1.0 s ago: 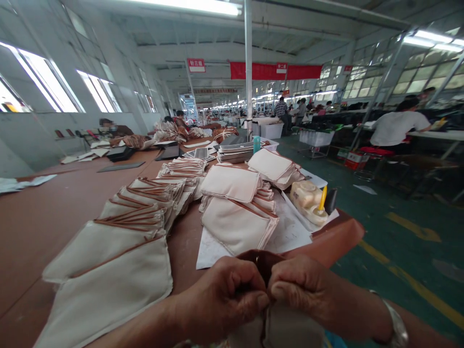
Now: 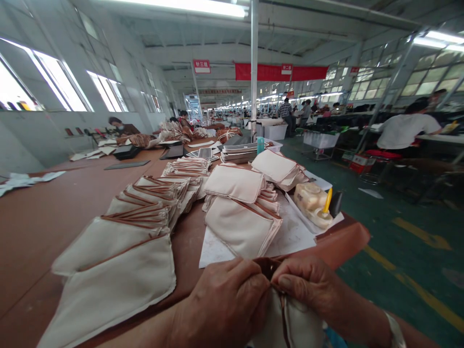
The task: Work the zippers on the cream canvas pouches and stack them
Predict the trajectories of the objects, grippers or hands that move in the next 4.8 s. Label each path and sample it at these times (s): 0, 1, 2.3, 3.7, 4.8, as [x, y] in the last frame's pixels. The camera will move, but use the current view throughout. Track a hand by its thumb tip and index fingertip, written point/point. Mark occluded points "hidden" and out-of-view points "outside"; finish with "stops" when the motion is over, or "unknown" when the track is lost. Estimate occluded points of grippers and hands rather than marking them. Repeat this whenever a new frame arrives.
cream canvas pouch with brown zipper: [284, 321] [293, 334] [285, 339] [276, 160] [276, 160]
cream canvas pouch with brown zipper: [239, 226] [239, 226] [239, 226] [242, 227] [220, 256]
left hand: [264, 292]/[268, 296] [262, 308]/[270, 304] [263, 325]/[271, 315] [237, 208]/[240, 203] [231, 294]/[229, 300]
right hand: [278, 282]/[277, 301] [277, 295]/[286, 314] [283, 306]/[293, 324] [287, 144]/[288, 142] [242, 204]/[239, 203]

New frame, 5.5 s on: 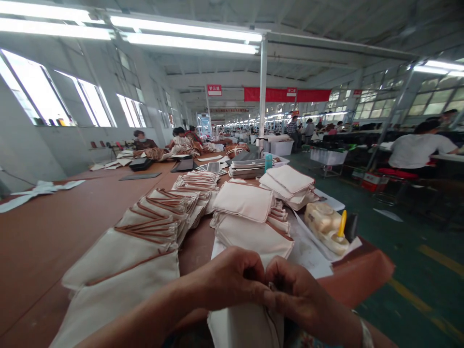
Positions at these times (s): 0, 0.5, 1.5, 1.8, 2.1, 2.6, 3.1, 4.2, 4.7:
cream canvas pouch with brown zipper: [245, 319] [258, 325] [275, 329] [275, 333] [273, 335] [277, 341] outside outside outside
left hand: [277, 305]/[263, 294] [277, 304]/[266, 302] [271, 307]/[264, 320] [275, 307]/[268, 318] [273, 309]/[270, 321] [274, 323]/[267, 325] [288, 338]/[280, 345] [299, 330]/[274, 345] [275, 339]/[255, 331]
right hand: [267, 298]/[270, 292] [270, 295]/[275, 297] [281, 290]/[269, 290] [281, 308]/[291, 316] [283, 290]/[286, 312] [283, 310]/[278, 316] outside [300, 327]/outside [321, 298]/[320, 308]

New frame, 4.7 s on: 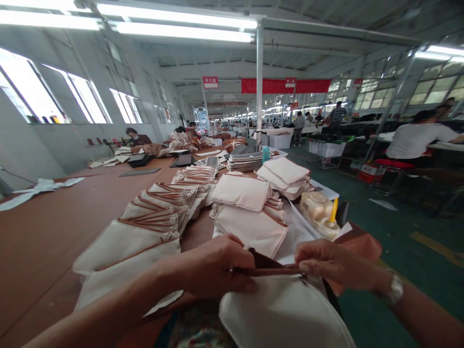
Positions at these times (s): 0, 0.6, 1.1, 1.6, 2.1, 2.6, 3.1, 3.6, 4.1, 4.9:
cream canvas pouch with brown zipper: [281, 309] [260, 300] [262, 303] [266, 292] [270, 289] [274, 297] [272, 300] [281, 305] [283, 308] [286, 313]
left hand: [261, 296]/[245, 293] [237, 292]/[241, 273] [274, 297]/[266, 265] [277, 267]/[273, 275] [268, 269]/[270, 275] [270, 273]/[268, 280] [281, 267]/[270, 293] [283, 285]/[276, 297] [280, 293]/[280, 299] [270, 290]/[269, 297]
right hand: [301, 265]/[303, 275] [290, 286]/[295, 289] [271, 267]/[271, 278] [276, 267]/[273, 274] [275, 250]/[280, 271] [273, 271]/[275, 272] [288, 284]/[283, 291] [290, 265]/[291, 289] [289, 288]/[294, 300] [284, 291]/[291, 303]

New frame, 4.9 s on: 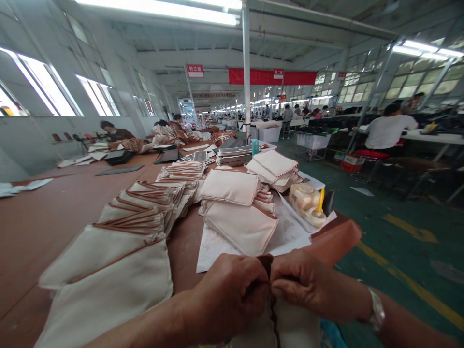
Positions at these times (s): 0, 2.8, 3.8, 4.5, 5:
cream canvas pouch with brown zipper: [276, 319] [275, 164] stops
cream canvas pouch with brown zipper: hidden [202, 252] [218, 260] [213, 285] [204, 306]
bunch of cream canvas pouches: [229, 188] [217, 213] [216, 219] stops
right hand: [274, 292]/[281, 304] [243, 233]/[252, 215] [236, 225]/[226, 215] [246, 240]/[231, 243] [226, 257]/[233, 258]

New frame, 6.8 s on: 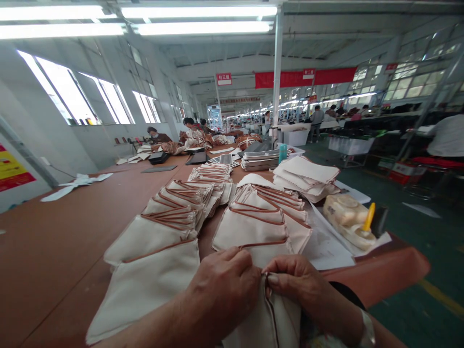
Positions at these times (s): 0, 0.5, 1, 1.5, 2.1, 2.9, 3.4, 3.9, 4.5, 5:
cream canvas pouch with brown zipper: [267, 317] [246, 326] [273, 323] [260, 336] [276, 332] [277, 336] [276, 337] [278, 342] [284, 340] [286, 345]
left hand: [254, 278]/[253, 288] [247, 261]/[250, 267] [257, 283]/[262, 290] [252, 292]/[256, 300] [260, 299]/[277, 299] [273, 280]/[262, 295] [282, 304]/[275, 319] [279, 318]/[283, 320] [290, 310]/[274, 316] [281, 308]/[279, 317]
right hand: [267, 280]/[263, 288] [269, 312]/[263, 312] [276, 290]/[267, 292] [278, 316]/[276, 323] [279, 301]/[282, 306] [281, 304]/[290, 310] [283, 297]/[285, 302] [291, 307]/[297, 328] [298, 293]/[315, 323] [296, 310]/[311, 324]

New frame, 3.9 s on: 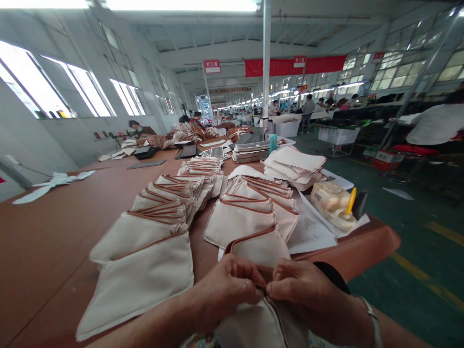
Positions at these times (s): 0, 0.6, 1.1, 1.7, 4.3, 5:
cream canvas pouch with brown zipper: [261, 321] [266, 318] [268, 322] [264, 319] [300, 159] [300, 159]
cream canvas pouch with brown zipper: [261, 247] [261, 247] [261, 247] [261, 247] hidden [274, 301]
left hand: [261, 299]/[265, 301] [271, 291]/[257, 298] [263, 291]/[261, 299] [265, 290]/[263, 301] unknown
right hand: [272, 289]/[277, 307] [278, 275]/[294, 301] [275, 291]/[290, 302] [275, 289]/[281, 301] [249, 186]/[249, 187] [270, 270]/[285, 278]

